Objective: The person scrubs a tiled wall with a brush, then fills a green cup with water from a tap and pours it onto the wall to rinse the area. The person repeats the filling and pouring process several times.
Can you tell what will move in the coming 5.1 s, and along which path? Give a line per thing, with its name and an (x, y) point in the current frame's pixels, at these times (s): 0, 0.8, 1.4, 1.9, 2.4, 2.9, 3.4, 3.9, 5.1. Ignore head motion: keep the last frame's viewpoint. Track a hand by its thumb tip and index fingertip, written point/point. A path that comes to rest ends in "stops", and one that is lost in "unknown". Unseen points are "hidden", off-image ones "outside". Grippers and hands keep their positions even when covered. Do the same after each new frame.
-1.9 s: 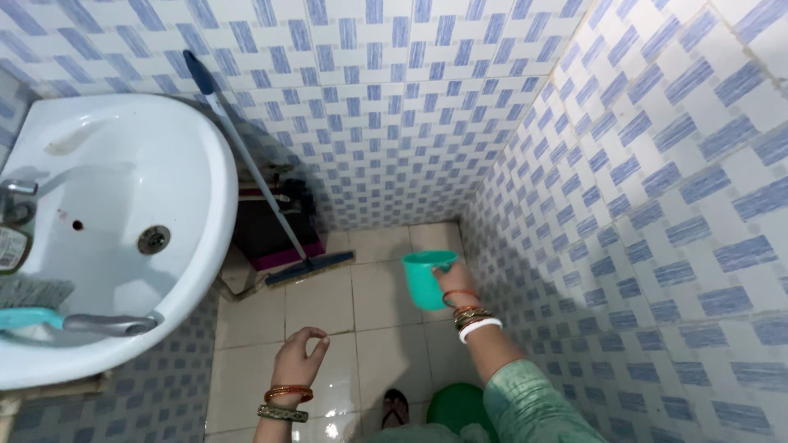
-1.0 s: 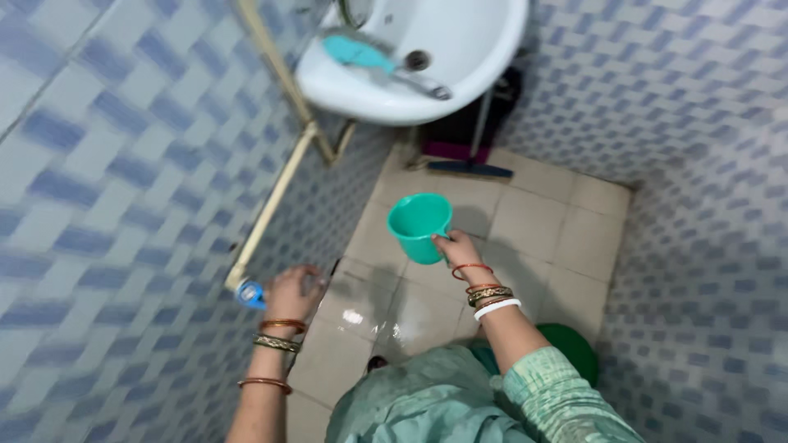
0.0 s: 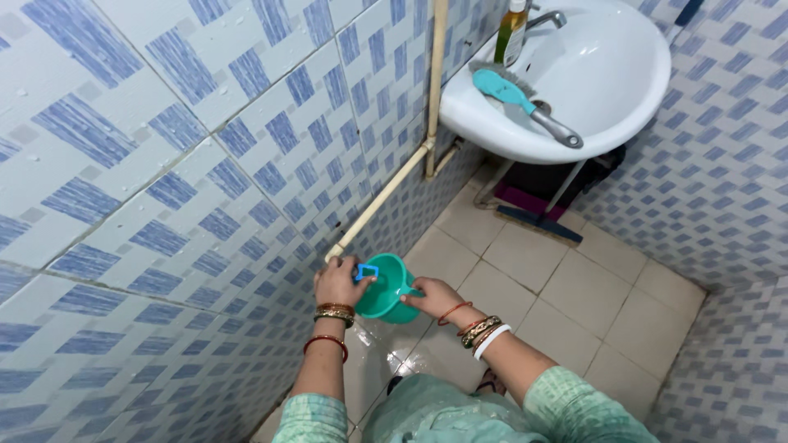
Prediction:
left hand: (375, 280)/(357, 265) (379, 275)/(356, 264) (379, 276)/(355, 264) (369, 275)/(355, 258) (367, 275)/(352, 255) (367, 275)/(352, 256) (360, 278)/(352, 257) stops
right hand: (403, 300)/(414, 293) (403, 302)/(414, 295) (402, 302)/(413, 295) (402, 300)/(413, 293) (405, 296)/(415, 289) (405, 296)/(415, 289) (405, 298)/(414, 288) (405, 303)/(415, 293) (404, 313)/(418, 312)

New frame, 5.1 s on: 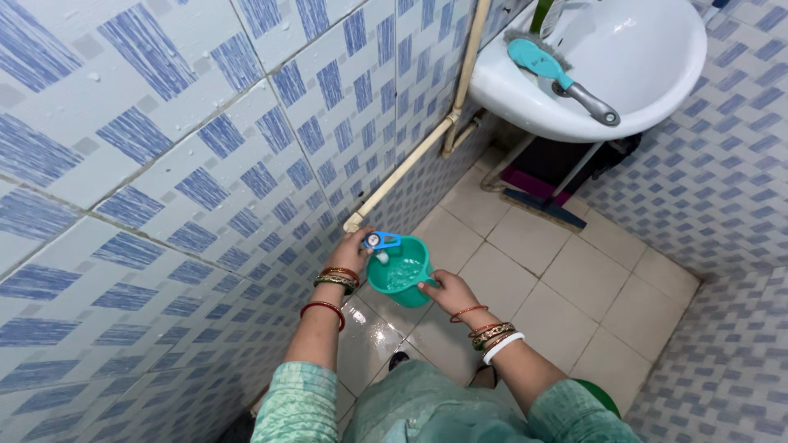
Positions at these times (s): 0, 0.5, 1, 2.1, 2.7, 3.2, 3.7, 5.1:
green plastic mug: (400, 269) (400, 270) (400, 270) (407, 272) (406, 278) (407, 275) (404, 268) (744, 130)
left hand: (374, 250)/(374, 229) (373, 251)/(374, 230) (373, 250)/(373, 229) (389, 241)/(369, 229) (387, 238)/(363, 229) (385, 240)/(364, 230) (379, 250)/(365, 229) (619, 220)/(615, 209)
right hand: (420, 285)/(431, 285) (419, 285)/(430, 285) (420, 285)/(430, 285) (419, 288)/(430, 285) (417, 292)/(427, 286) (419, 290)/(428, 284) (419, 283)/(428, 277) (748, 125)/(759, 131)

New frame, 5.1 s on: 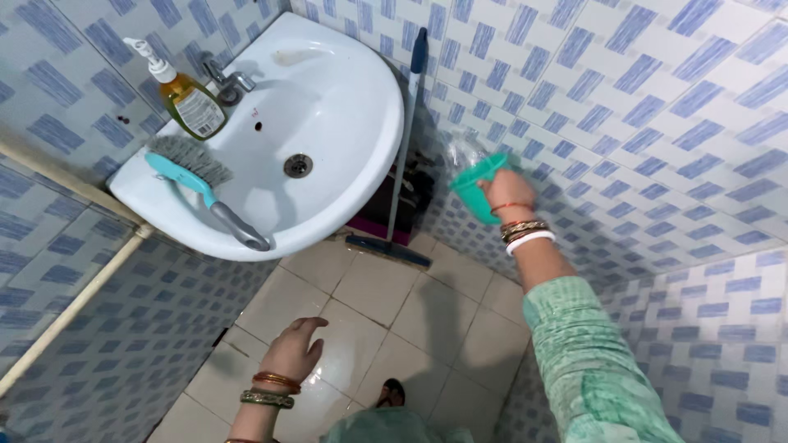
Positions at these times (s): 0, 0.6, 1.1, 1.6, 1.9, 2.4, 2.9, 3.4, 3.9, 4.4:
green plastic mug: (480, 187) (470, 263) (479, 311) (488, 263) (421, 292) (204, 346) (123, 404) (103, 424) stops
blue tap handle: hidden outside outside outside outside (15, 442) (36, 442) outside (45, 429) (47, 427)
left hand: (320, 342)/(323, 323) (362, 315)/(367, 300) (361, 322)/(367, 306) (340, 336)/(347, 321) (289, 355)/(296, 336) (52, 432)/(51, 407) outside/(46, 415) outside/(31, 425) (70, 436)/(38, 418) (69, 436)/(38, 418)
right hand: (479, 184)/(496, 186) (472, 274)/(477, 287) (485, 290)/(493, 292) (493, 251)/(502, 252) (414, 309)/(426, 304) (219, 376)/(238, 356) (143, 428)/(167, 394) outside/(149, 415) outside/(147, 420) outside/(144, 421)

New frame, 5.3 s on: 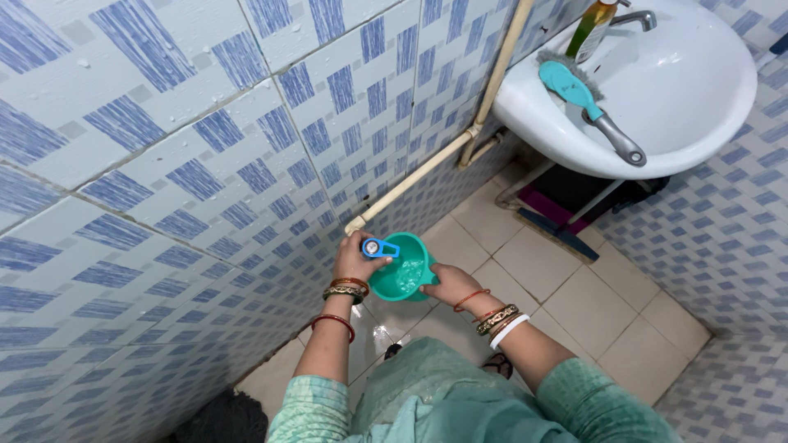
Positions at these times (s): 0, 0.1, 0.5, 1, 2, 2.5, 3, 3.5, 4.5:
left hand: (390, 263)/(370, 241) (390, 262)/(370, 241) (389, 262)/(370, 238) (389, 261)/(368, 237) (383, 261)/(371, 235) (353, 253)/(356, 247) (333, 255)/(353, 257) (327, 254)/(352, 254) (349, 256)/(355, 256)

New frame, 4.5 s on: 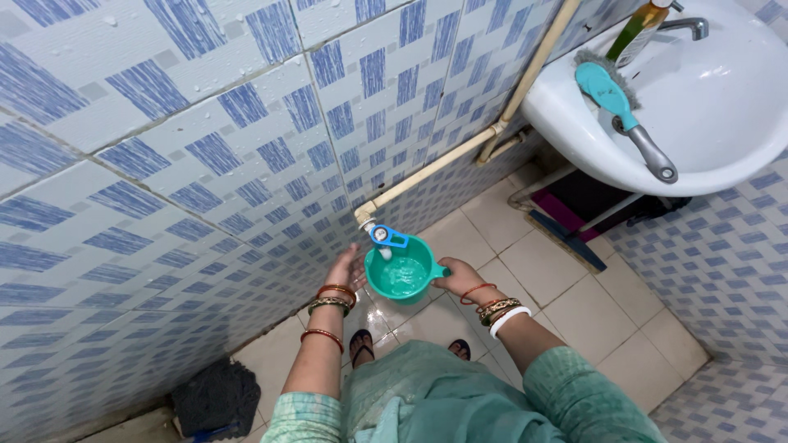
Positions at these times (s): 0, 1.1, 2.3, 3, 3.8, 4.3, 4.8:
left hand: (354, 244)/(359, 245) (394, 250)/(383, 224) stops

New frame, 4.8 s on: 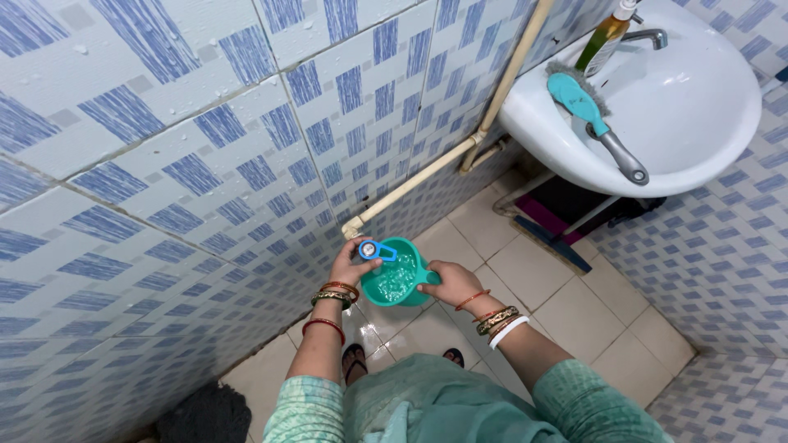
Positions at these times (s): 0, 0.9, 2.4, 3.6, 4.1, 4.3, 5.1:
green plastic mug: (394, 273) (394, 275) (397, 278) (390, 281) (389, 290) stops
left hand: (381, 263)/(370, 240) (380, 261)/(371, 240) (375, 257)/(364, 237) (374, 260)/(368, 239) (374, 261)/(367, 240) (373, 261)/(368, 239) (347, 258)/(361, 269)
right hand: (419, 289)/(427, 270) (419, 292)/(428, 276) (421, 294)/(429, 276) (408, 295)/(419, 295) (406, 304)/(417, 306) (408, 303)/(419, 306) (418, 295)/(426, 304)

